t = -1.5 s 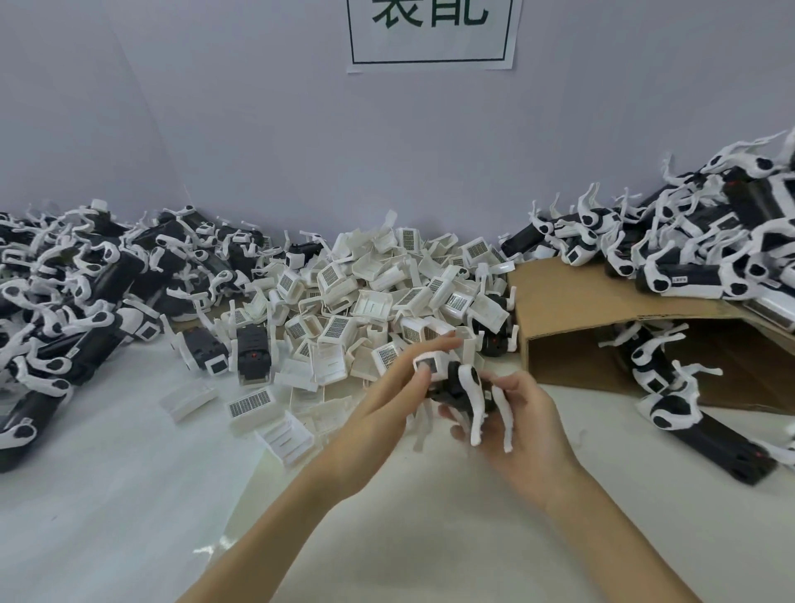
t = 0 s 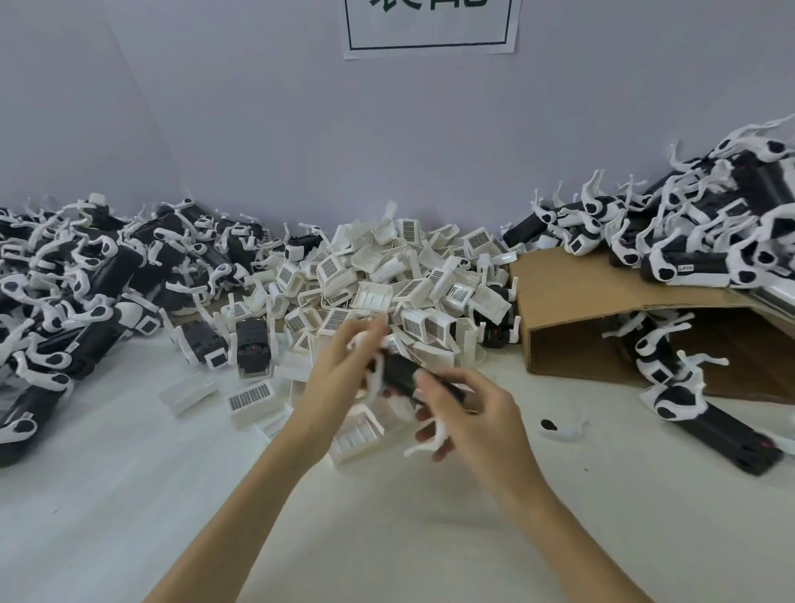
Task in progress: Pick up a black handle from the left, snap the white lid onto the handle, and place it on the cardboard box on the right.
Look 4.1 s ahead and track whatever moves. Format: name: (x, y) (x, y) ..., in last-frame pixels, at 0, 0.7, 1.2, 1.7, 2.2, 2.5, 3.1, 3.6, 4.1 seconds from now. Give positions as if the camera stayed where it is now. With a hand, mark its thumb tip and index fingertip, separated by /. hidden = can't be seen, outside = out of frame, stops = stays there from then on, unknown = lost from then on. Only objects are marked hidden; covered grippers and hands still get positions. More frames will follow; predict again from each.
black handle with white legs: (412, 379) (378, 386) (407, 402) (430, 419) (425, 421) (422, 416) (417, 416) (424, 408) (427, 373)
white lid with grille: hidden (439, 393) (479, 381) (483, 359) (471, 377) (473, 347) (423, 400) (424, 404) (437, 384)
left hand: (379, 313)/(395, 340) (330, 314)/(361, 357) (364, 324)/(388, 371) (389, 338)/(413, 387) (383, 337)/(408, 387) (380, 336)/(405, 384) (373, 336)/(405, 374) (380, 334)/(411, 366) (433, 386)/(421, 324)
right hand: (422, 374)/(425, 378) (455, 376)/(442, 350) (458, 392)/(482, 356) (480, 362)/(497, 345) (474, 356)/(461, 342) (459, 373)/(463, 334) (440, 385)/(428, 389) (425, 400)/(418, 376) (425, 393)/(443, 350)

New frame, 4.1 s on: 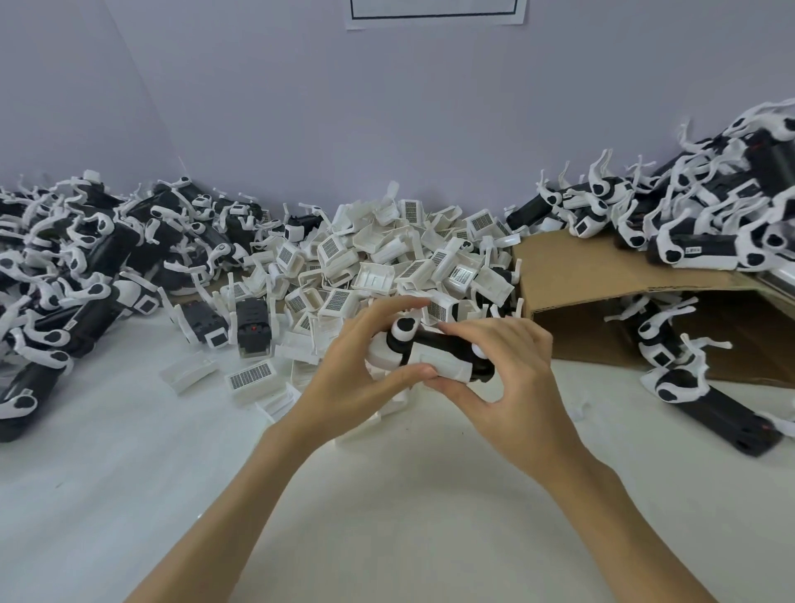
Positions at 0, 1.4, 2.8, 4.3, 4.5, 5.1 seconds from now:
black handle with white legs: (430, 352) (426, 358) (439, 358) (426, 367) (428, 368) (428, 354)
white lid with grille: (440, 363) (432, 373) (438, 368) (429, 373) (433, 373) (435, 344)
left hand: (436, 364)/(425, 302) (424, 362)/(419, 329) (435, 365)/(432, 333) (422, 342)/(418, 315) (425, 342)/(419, 317) (442, 359)/(423, 314)
right hand: (428, 371)/(446, 330) (439, 375)/(433, 331) (443, 377)/(445, 345) (443, 362)/(427, 354) (447, 361)/(432, 361) (453, 353)/(437, 335)

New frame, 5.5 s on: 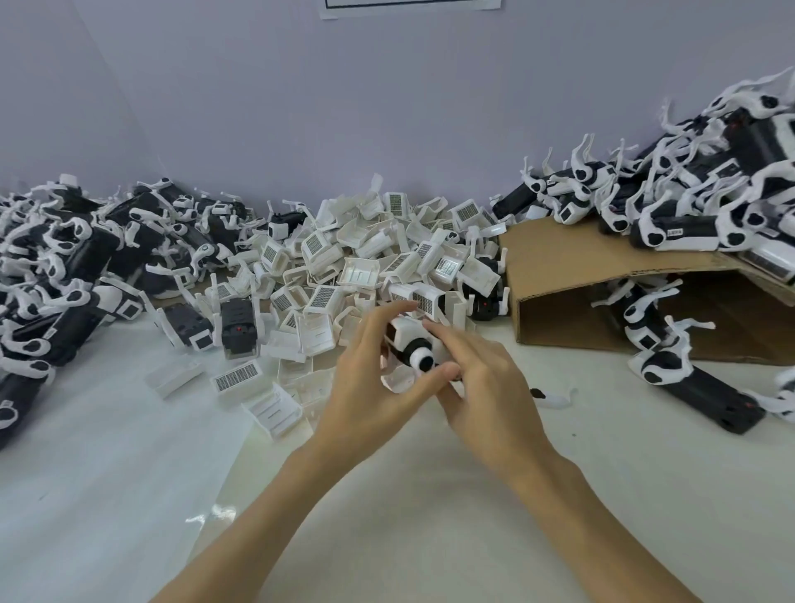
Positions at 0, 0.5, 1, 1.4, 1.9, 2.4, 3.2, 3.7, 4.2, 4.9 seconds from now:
black handle with white legs: (417, 347) (421, 342) (428, 345) (411, 330) (421, 307) outside hidden hidden hidden hidden
white lid with grille: (435, 344) (441, 337) (447, 341) (413, 320) (425, 291) hidden hidden hidden hidden hidden
black handle with white legs: (238, 326) (238, 326) (238, 326) (238, 326) (238, 326) (238, 326) (246, 305) (392, 300) (443, 337) (448, 335)
left hand: (453, 363)/(417, 307) (446, 346)/(417, 344) (438, 342)/(430, 331) (366, 294)/(390, 303) (339, 291)/(370, 287) (316, 318)/(304, 295) (254, 323)/(228, 290) (369, 320)/(353, 271) (413, 336)/(374, 273) (417, 343)/(396, 293)
right hand: (430, 377)/(429, 322) (432, 373)/(428, 320) (442, 367)/(434, 323) (445, 343)/(439, 318) (453, 314)/(449, 347) (555, 232)/(514, 247) (491, 328)/(464, 332) (481, 324)/(450, 329) (470, 322)/(443, 330) (475, 319)/(465, 301)

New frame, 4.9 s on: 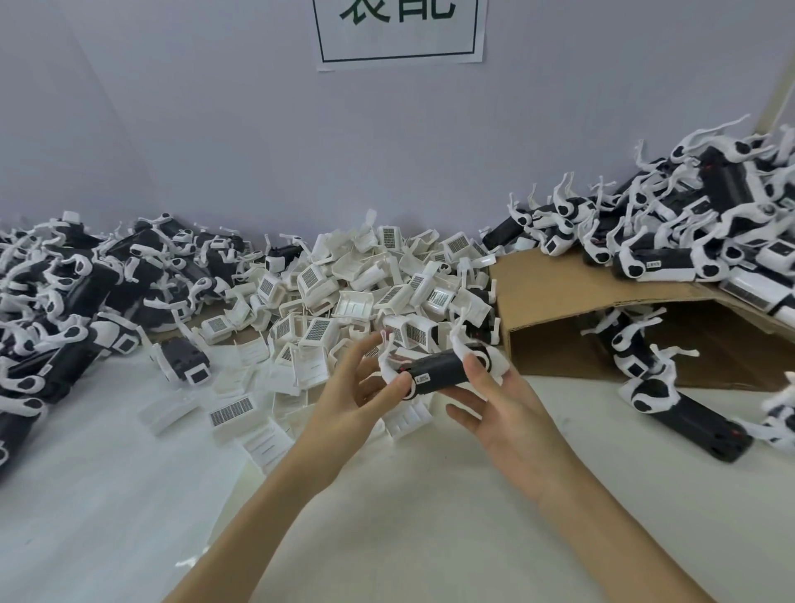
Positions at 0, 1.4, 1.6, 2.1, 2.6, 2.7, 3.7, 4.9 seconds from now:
black handle with white legs: (437, 370) (415, 365) (428, 392) (442, 357) (423, 363) (421, 362) (439, 371) (422, 389)
left hand: (409, 377)/(388, 328) (402, 367)/(382, 324) (408, 406)/(407, 338) (368, 346)/(401, 343) (389, 362)/(401, 355) (383, 364)/(397, 353) (436, 412)/(400, 339) (432, 394)/(423, 357)
right hand: (465, 353)/(455, 334) (479, 340)/(434, 348) (482, 350)/(433, 368) (464, 368)/(461, 338) (454, 370)/(443, 348) (451, 372)/(441, 348) (431, 395)/(441, 361) (399, 430)/(423, 357)

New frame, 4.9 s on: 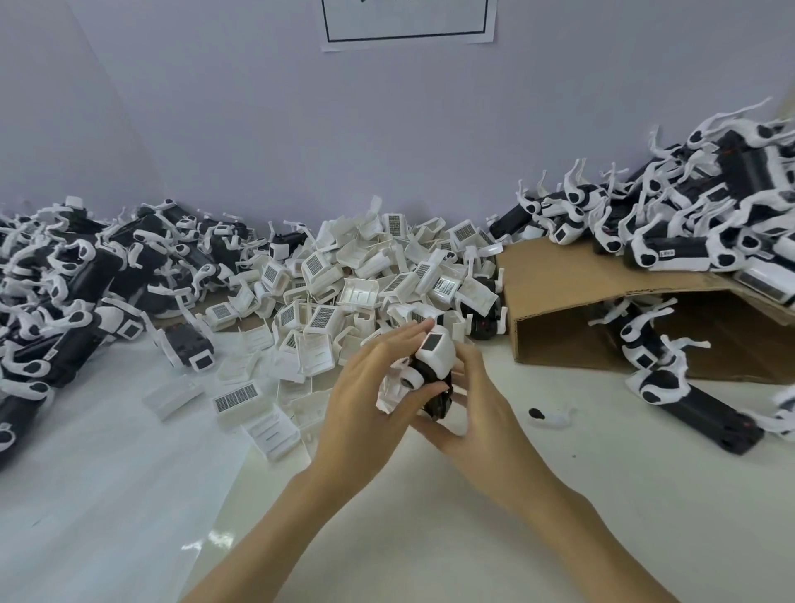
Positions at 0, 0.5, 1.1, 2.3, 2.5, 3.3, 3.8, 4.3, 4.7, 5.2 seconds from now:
black handle with white legs: (431, 375) (419, 345) (421, 364) (325, 344) (341, 353) (395, 386) (399, 389) (410, 391) (421, 377) (438, 365)
white lid with grille: (413, 402) (413, 402) (413, 402) (413, 392) (430, 384) (448, 355) (405, 384) (409, 381) (426, 362) (436, 352)
left hand: (439, 383)/(430, 344) (397, 336)/(385, 317) (389, 334)/(397, 341) (280, 309)/(288, 323) (299, 307)/(308, 325) (331, 327)/(368, 343) (331, 332)/(373, 345) (361, 334)/(383, 349) (424, 373)/(419, 334) (433, 376)/(428, 333)
right hand: (405, 418)/(430, 345) (438, 377)/(478, 313) (460, 344)/(447, 383) (427, 416)/(423, 392) (433, 397)/(444, 388) (470, 357)/(454, 364) (408, 400)/(409, 368) (410, 401)/(413, 368) (425, 402)/(429, 349) (449, 381)/(458, 335)

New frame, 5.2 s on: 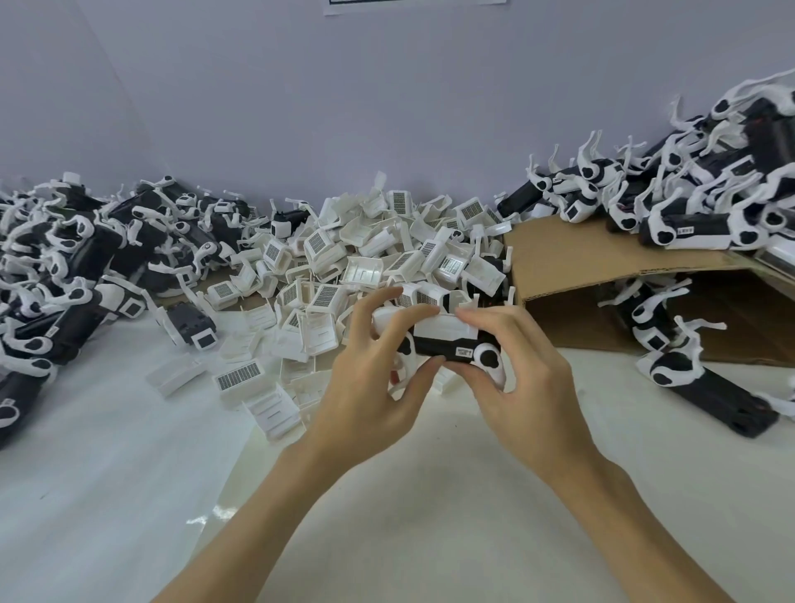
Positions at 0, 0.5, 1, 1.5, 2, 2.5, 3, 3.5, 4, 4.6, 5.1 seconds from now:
black handle with white legs: (445, 344) (442, 353) (439, 356) (443, 352) (436, 353) (443, 362) (429, 368) (449, 358) (441, 348) (434, 343) (422, 354)
white lid with grille: (445, 328) (459, 355) (441, 368) (444, 360) (442, 356) (448, 360) (441, 363) (447, 352) (453, 341) (435, 343) (427, 336)
left hand: (439, 355)/(435, 311) (409, 364)/(453, 350) (439, 370)/(419, 302) (431, 353)/(433, 327) (424, 351)/(419, 322) (438, 355)/(419, 332) (427, 348)/(414, 328) (446, 339)/(434, 332) (433, 333)/(419, 320) (418, 375)/(408, 302) (357, 295)/(383, 297)
right hand: (455, 360)/(466, 313) (475, 344)/(448, 323) (441, 390)/(453, 338) (442, 377)/(451, 339) (448, 358)/(441, 343) (463, 347)/(441, 364) (448, 352)/(429, 349) (448, 373)/(434, 326) (436, 368)/(449, 308) (448, 380)/(466, 305) (456, 339)/(448, 385)

